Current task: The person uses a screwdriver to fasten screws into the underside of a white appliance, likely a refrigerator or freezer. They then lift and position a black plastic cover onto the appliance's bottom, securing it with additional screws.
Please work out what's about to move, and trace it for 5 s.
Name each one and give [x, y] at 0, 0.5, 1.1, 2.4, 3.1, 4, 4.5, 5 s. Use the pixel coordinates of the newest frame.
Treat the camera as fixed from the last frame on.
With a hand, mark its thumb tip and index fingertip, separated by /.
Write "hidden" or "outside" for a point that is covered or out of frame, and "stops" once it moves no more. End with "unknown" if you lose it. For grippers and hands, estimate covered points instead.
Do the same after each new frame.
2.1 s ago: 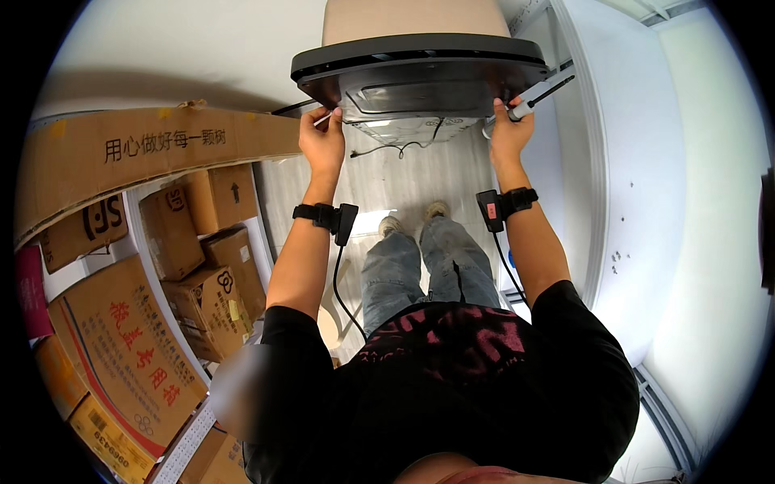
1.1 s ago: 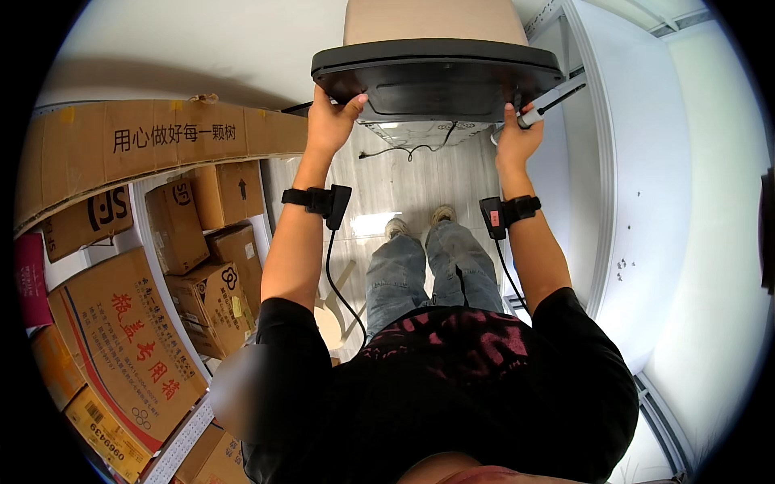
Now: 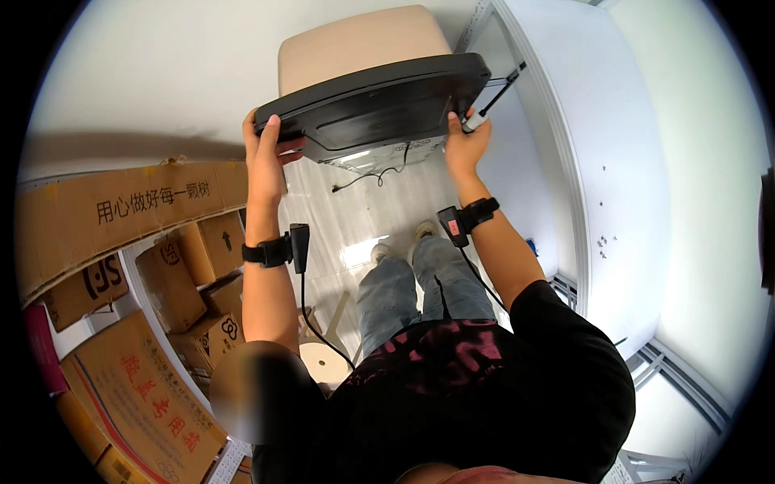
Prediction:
gray and white handled screwdriver: [476, 121] [478, 120] [479, 120] [479, 119] [478, 121] [475, 103] [476, 106] [481, 115]
left hand: [274, 115]/[268, 108] [272, 117]/[273, 113] [271, 114]/[281, 117] [277, 119]/[281, 123] [275, 115]/[269, 115] [276, 124]/[264, 118] [280, 123]/[264, 117] [304, 137]/[276, 131]
right hand: [451, 114]/[467, 111] [453, 115]/[467, 113] [456, 114]/[468, 113] [456, 113]/[469, 112] [454, 115]/[469, 111] [451, 101]/[458, 87] [451, 108]/[462, 86] [455, 114]/[469, 91]

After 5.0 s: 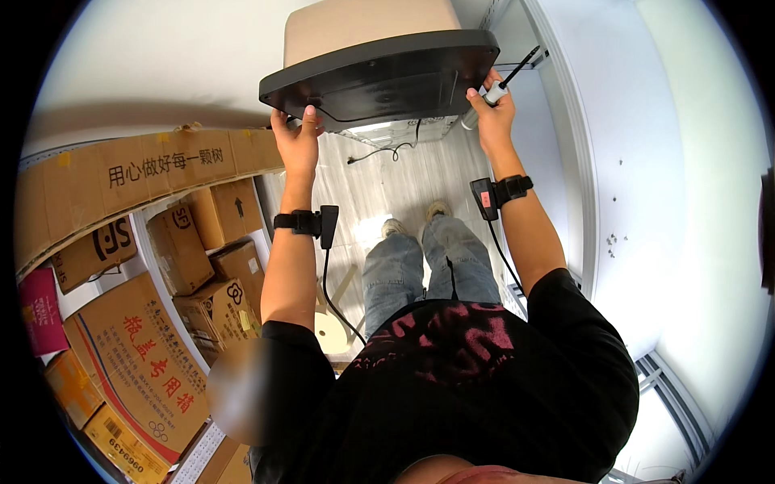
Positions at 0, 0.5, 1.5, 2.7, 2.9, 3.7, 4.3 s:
gray and white handled screwdriver: [495, 93] [506, 110] [547, 278] [552, 283] [513, 233] [288, 176] [254, 188]
black plastic cover: [383, 85] [246, 91] stops
small metal screw: hidden hidden hidden hidden [500, 133] [228, 132] [220, 140]
left hand: [311, 105]/[285, 99] [344, 143]/[338, 141] [547, 195]/[558, 184] [564, 175]/[570, 171] [497, 127]/[513, 124] [220, 134]/[227, 130] [214, 135]/[222, 133]
right hand: [468, 90]/[484, 69] [483, 105]/[496, 90] [527, 280]/[548, 270] [523, 285]/[550, 271] [484, 251]/[521, 216] [302, 202]/[295, 171] [267, 212]/[260, 186]

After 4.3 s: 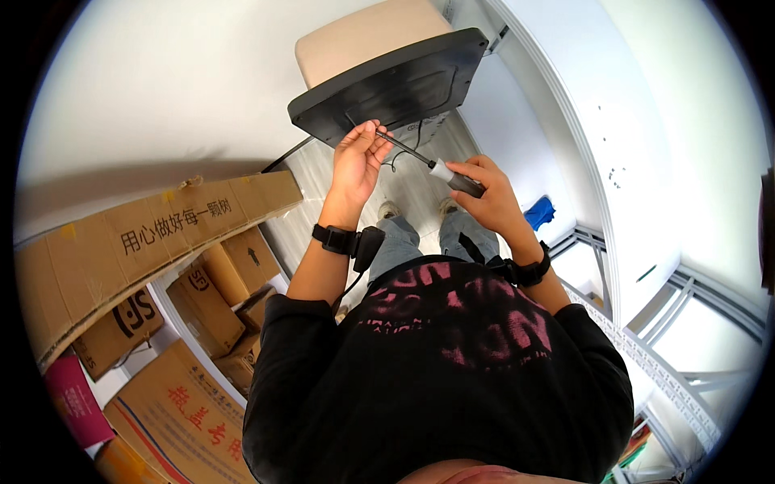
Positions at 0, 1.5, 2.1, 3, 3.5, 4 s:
gray and white handled screwdriver: [441, 171] [451, 174] [443, 149] [432, 136] [432, 133] [433, 129]
small metal screw: [373, 129] [391, 117] [396, 87] [392, 72] stops
left hand: [367, 123]/[376, 123] [383, 112]/[392, 115] [391, 88]/[397, 90] [380, 84]/[375, 53] [381, 82]/[379, 52] unknown
right hand: [458, 192]/[454, 166] [464, 194]/[468, 178] [451, 178]/[464, 161] [438, 162]/[448, 152] [442, 152]/[450, 143] [440, 152]/[454, 146]

